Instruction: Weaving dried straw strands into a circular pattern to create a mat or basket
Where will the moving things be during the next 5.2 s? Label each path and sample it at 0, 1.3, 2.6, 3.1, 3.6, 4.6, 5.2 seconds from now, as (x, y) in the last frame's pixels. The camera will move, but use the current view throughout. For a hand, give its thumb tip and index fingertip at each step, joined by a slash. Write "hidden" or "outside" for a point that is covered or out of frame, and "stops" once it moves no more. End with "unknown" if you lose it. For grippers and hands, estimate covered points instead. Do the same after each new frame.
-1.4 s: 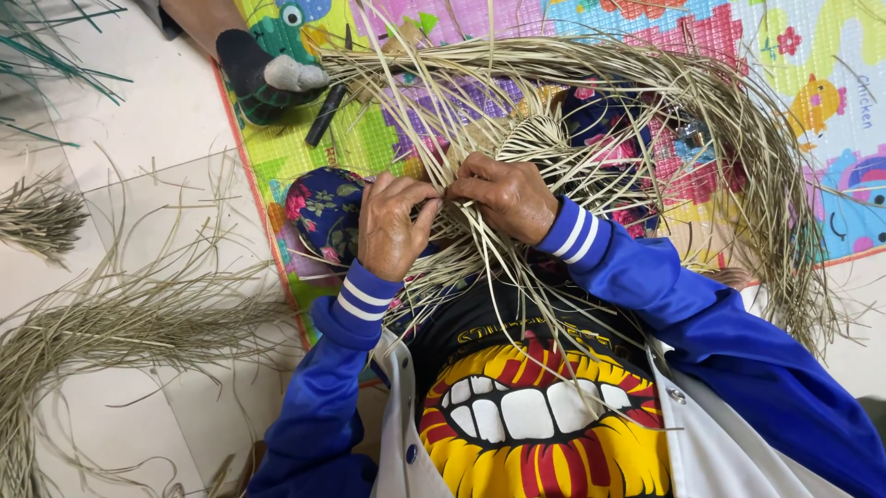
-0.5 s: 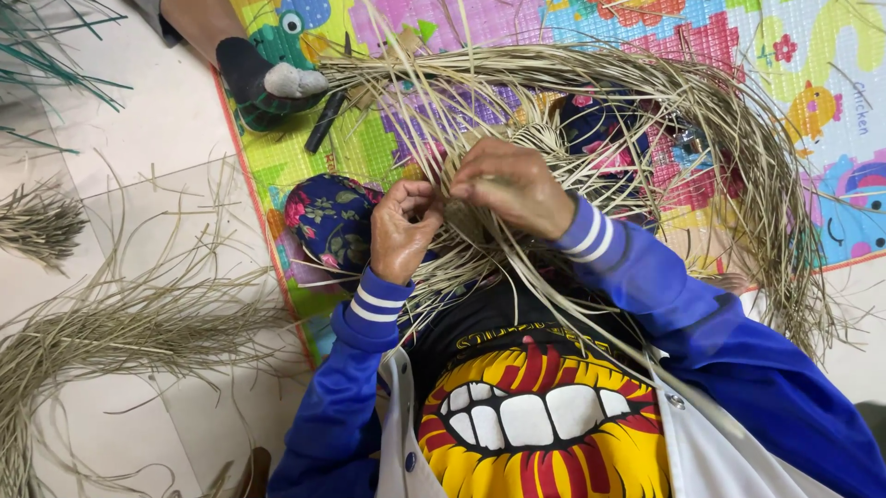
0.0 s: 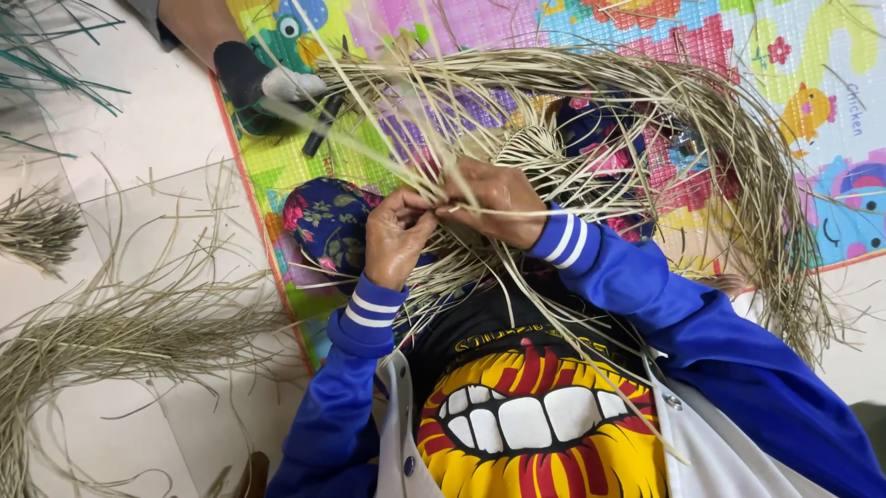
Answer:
left hand: (437, 214)/(431, 204) (437, 210)/(424, 183) (441, 206)/(431, 197) (439, 203)/(442, 215) (443, 205)/(440, 206) (450, 204)/(445, 208) (449, 160)/(445, 172)
right hand: (439, 211)/(440, 198) (437, 202)/(443, 200) (435, 193)/(445, 177) (451, 209)/(457, 211) (442, 195)/(452, 182) (446, 180)/(446, 174) (484, 299)/(482, 290)

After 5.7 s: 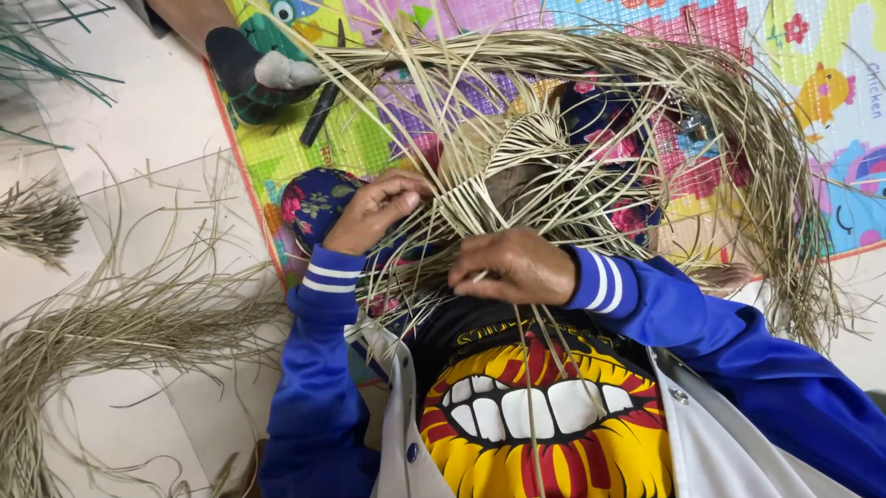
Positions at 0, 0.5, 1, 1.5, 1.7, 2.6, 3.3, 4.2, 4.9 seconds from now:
left hand: (413, 193)/(426, 192) (427, 210)/(429, 205) (422, 211)/(429, 203) (427, 208)/(431, 201) (429, 208)/(431, 202) (417, 223)/(420, 216) (423, 211)/(414, 205) (431, 211)/(435, 202) (436, 217)/(436, 211)
right hand: (459, 291)/(459, 287) (458, 221)/(461, 213) (460, 211)/(462, 205) (456, 210)/(452, 203) (453, 208)/(449, 201) (434, 194)/(423, 196) (433, 200)/(428, 195) (428, 204)/(437, 198) (425, 208)/(439, 200)

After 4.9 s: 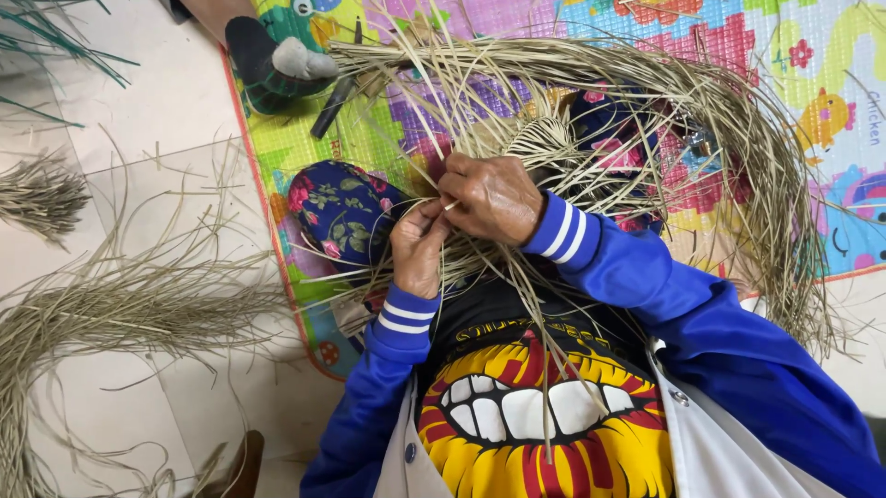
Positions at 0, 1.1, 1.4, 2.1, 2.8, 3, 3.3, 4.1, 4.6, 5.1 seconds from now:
left hand: (451, 214)/(450, 208) (442, 210)/(440, 203) (454, 213)/(448, 208) (446, 210)/(439, 205) (441, 230)/(455, 220) (440, 235)/(438, 213) (407, 203)/(406, 175) (443, 203)/(446, 206) (447, 184)/(445, 215) (450, 190)/(435, 224)
right hand: (441, 204)/(456, 196) (467, 275)/(471, 256) (468, 287)/(466, 264) (460, 295)/(457, 272) (462, 292)/(463, 273) (463, 293)/(461, 275) (475, 241)/(472, 235) (466, 221)/(466, 217) (470, 225)/(474, 226) (498, 271)/(481, 255)

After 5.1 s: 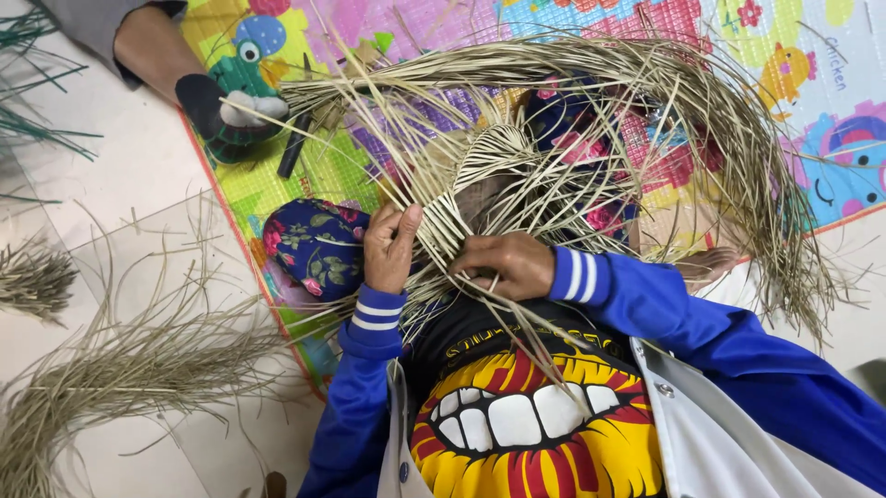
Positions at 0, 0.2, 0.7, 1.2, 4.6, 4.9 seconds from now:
left hand: (416, 209)/(408, 243) (407, 195)/(399, 198) (440, 228)/(436, 227) (445, 261)/(442, 259) unknown
right hand: (472, 282)/(456, 268) (507, 235)/(488, 204) (448, 234)/(428, 190) (490, 161)/(486, 161) unknown

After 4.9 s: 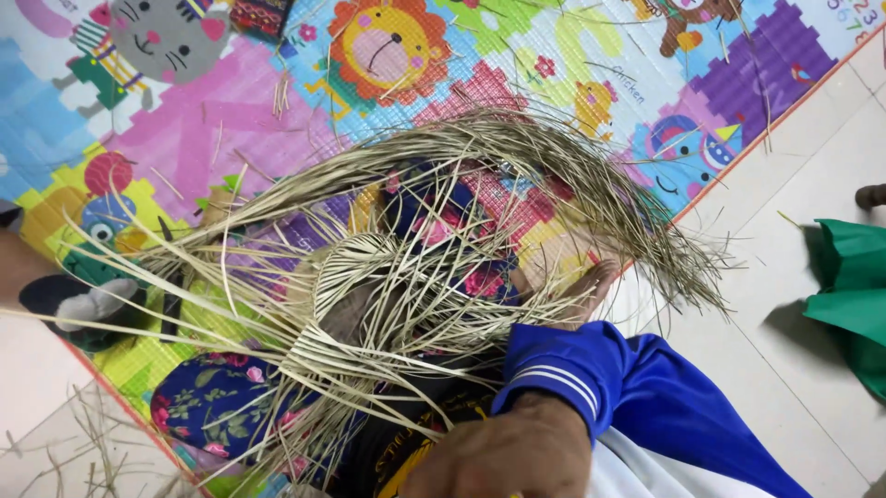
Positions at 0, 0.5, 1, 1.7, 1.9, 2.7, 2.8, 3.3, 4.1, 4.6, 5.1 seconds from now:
long curved bundle of dried straw: (487, 134) (487, 134) (487, 134) (508, 137) (506, 138) (500, 179) (500, 185) (504, 178) (509, 127) stops
right hand: outside (458, 304)/(467, 296) (461, 170)/(452, 157) (461, 166)/(457, 132) (465, 177)/(463, 150) (499, 181)/(508, 176) (499, 193)/(507, 189) (492, 220)/(507, 168) (523, 126)/(521, 103) (427, 194)/(416, 175) (464, 271)/(476, 260)

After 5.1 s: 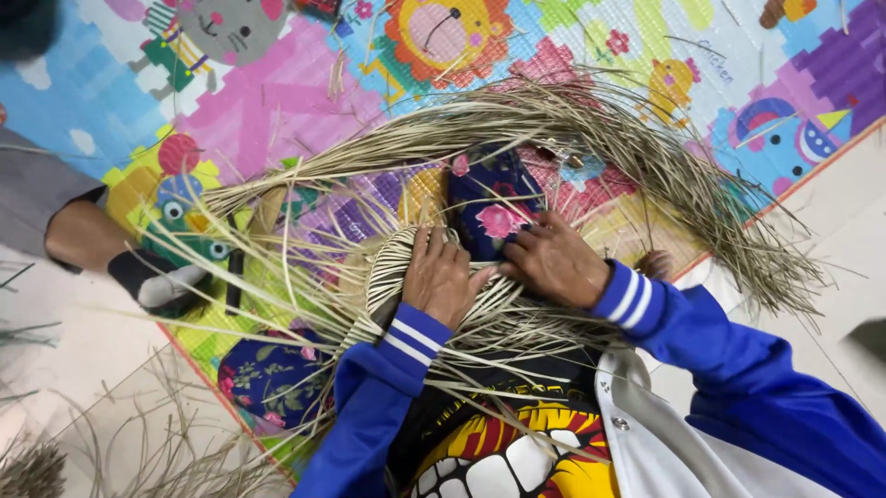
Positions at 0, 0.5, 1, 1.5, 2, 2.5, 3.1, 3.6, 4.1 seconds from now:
partly woven straw basket: (399, 297) (386, 299) (402, 306) (390, 308) (405, 306) (416, 305) stops
single thin straw strand: hidden hidden hidden hidden (547, 158) (632, 193) (604, 198) (603, 205) hidden
left hand: (496, 271)/(460, 257) (478, 283)/(457, 264) (531, 301)/(520, 289) (521, 322)/(515, 319) (532, 315)/(535, 298) (548, 261)/(548, 234) (334, 248)/(317, 228) (273, 232)/(269, 231) (313, 230)/(311, 231)
right hand: (501, 266)/(515, 254) (534, 248)/(528, 232) (568, 276)/(566, 267) (533, 163)/(535, 156) (553, 155)/(550, 156) (627, 205)/(619, 205) (639, 206)/(633, 213) (673, 196)/(656, 205) unknown

